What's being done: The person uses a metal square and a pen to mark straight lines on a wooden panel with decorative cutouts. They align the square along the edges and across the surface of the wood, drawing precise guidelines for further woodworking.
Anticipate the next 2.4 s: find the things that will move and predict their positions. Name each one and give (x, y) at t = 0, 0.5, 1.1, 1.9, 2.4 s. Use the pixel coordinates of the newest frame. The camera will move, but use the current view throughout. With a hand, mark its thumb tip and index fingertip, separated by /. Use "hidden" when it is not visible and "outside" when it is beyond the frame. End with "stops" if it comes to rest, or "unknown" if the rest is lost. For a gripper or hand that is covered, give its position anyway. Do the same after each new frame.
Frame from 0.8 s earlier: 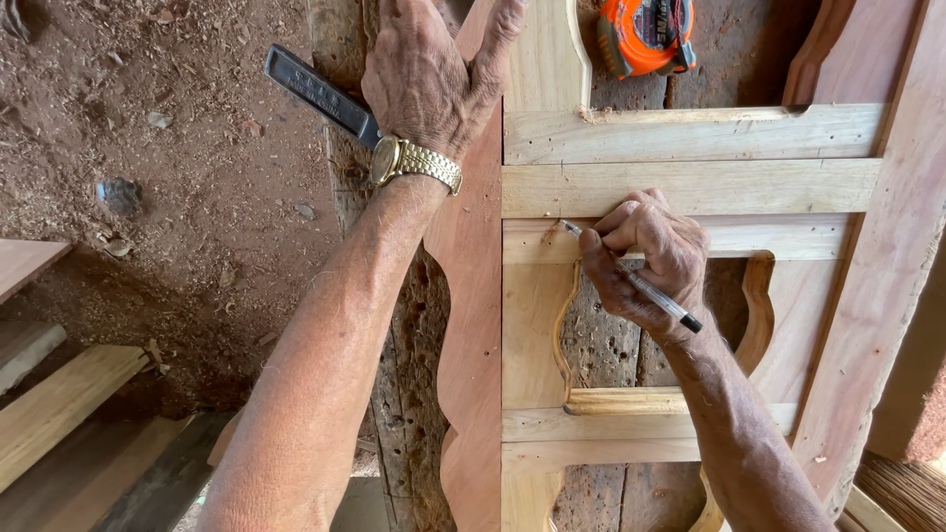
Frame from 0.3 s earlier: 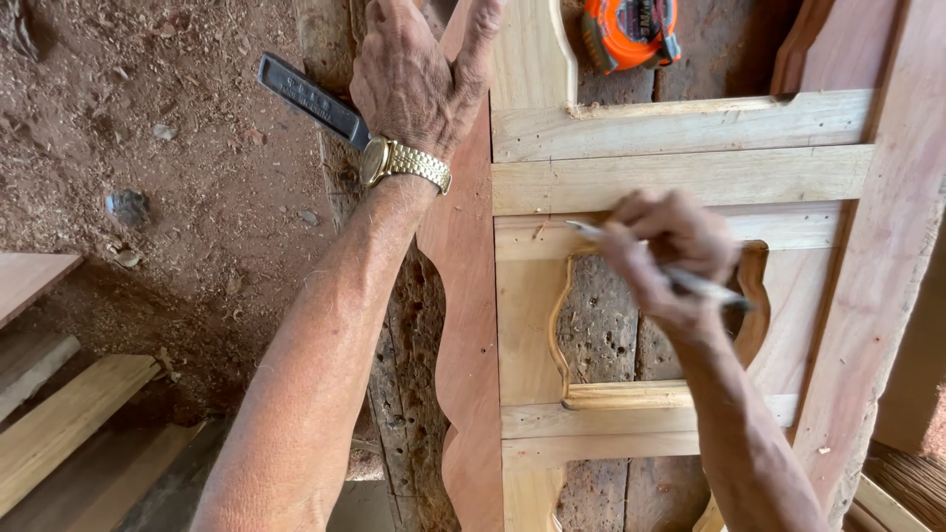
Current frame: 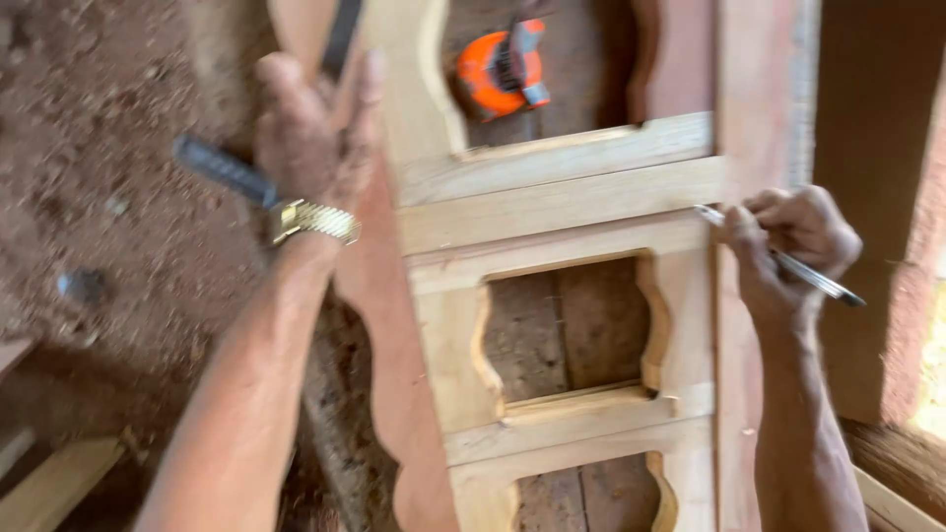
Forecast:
metal square with dark handle: (307, 140) (319, 91) (321, 84) stops
clear pen with black end: (780, 259) (749, 262) stops
left hand: (372, 64)/(316, 80) (350, 71)/(299, 95) stops
right hand: (733, 213)/(756, 234) (699, 229)/(735, 248) stops

